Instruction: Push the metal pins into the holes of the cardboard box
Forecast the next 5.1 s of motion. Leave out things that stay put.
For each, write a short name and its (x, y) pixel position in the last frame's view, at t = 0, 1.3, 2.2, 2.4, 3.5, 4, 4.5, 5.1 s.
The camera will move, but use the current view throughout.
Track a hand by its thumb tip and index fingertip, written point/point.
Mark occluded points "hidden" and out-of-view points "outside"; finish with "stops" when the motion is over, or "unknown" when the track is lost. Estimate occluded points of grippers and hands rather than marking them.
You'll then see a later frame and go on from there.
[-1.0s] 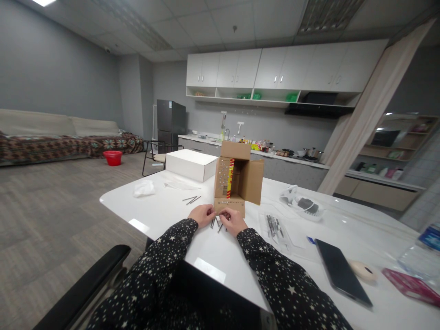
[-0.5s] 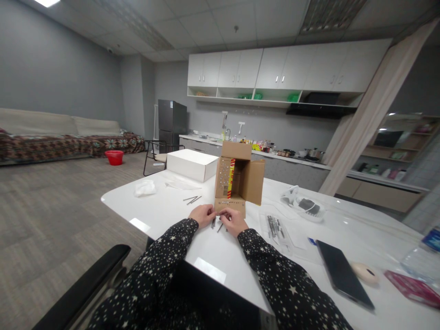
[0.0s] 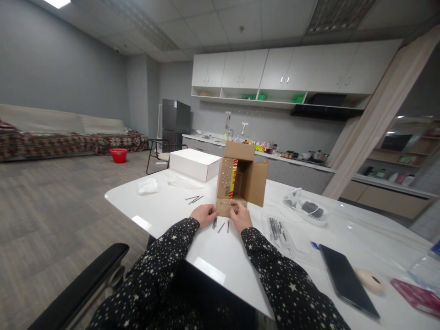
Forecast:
thin metal pin: (232, 204) (230, 204) (229, 203) (229, 202) (230, 202) (228, 201) (227, 200) (220, 206)
right hand: (232, 209)/(230, 205) (230, 205)/(229, 204) (230, 204)/(230, 203) (230, 204)/(229, 203) (230, 205)/(228, 202) (229, 204)/(227, 201) (228, 202)/(224, 199) (221, 208)/(218, 207)

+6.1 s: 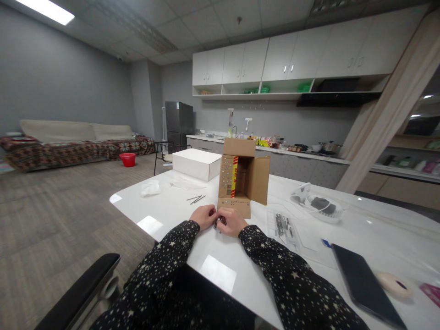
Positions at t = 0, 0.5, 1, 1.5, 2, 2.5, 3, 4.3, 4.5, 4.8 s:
thin metal pin: hidden hidden (220, 212) (232, 201) (232, 202) (230, 202) stops
right hand: (220, 222)/(220, 223) (222, 223)/(220, 224) (222, 210)/(222, 214) (232, 202)/(232, 197) (233, 202)/(234, 199) (230, 202)/(231, 202) (228, 204)/(228, 201) stops

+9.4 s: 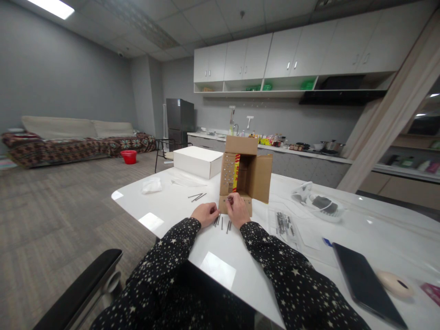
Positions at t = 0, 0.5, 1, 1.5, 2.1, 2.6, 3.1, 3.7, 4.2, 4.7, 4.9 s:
thin metal pin: (228, 199) (218, 208) hidden hidden hidden hidden hidden hidden hidden hidden hidden
thin metal pin: hidden hidden hidden (221, 214) (232, 199) stops
right hand: (228, 201)/(227, 199) (220, 209)/(216, 210) (221, 215)/(219, 216) (222, 213)/(221, 215) (231, 202)/(232, 196) (231, 201)/(230, 199) stops

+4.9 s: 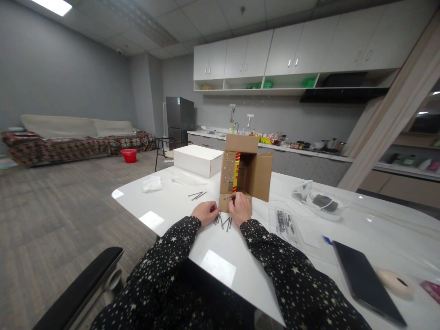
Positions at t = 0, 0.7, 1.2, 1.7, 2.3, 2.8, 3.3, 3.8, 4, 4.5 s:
thin metal pin: (232, 197) (226, 196) (220, 209) hidden hidden hidden hidden hidden hidden hidden
thin metal pin: hidden hidden hidden (220, 214) (230, 199) (230, 198) (229, 198) (228, 198) (225, 198) (220, 207)
right hand: (233, 201)/(232, 199) (229, 199)/(226, 198) (224, 210)/(222, 209) (223, 214)/(221, 213) (230, 200)/(231, 199) (231, 199)/(231, 199) (231, 202)/(229, 200) (230, 200)/(228, 199) (227, 201)/(225, 201) (224, 209)/(221, 208)

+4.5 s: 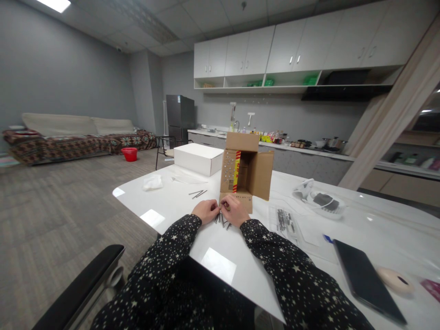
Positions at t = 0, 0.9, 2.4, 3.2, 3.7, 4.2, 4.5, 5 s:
left hand: (220, 208)/(217, 212) (222, 210)/(216, 214) (221, 222)/(218, 225) (217, 223)/(216, 227) (216, 229)/(215, 232) (183, 216)/(184, 216) stops
right hand: (224, 207)/(221, 206) (226, 206)/(223, 205) (228, 203)/(226, 201) (219, 215)/(222, 212) (222, 216)/(221, 214) (226, 212)/(229, 212) (223, 214)/(227, 211) (230, 203)/(230, 203)

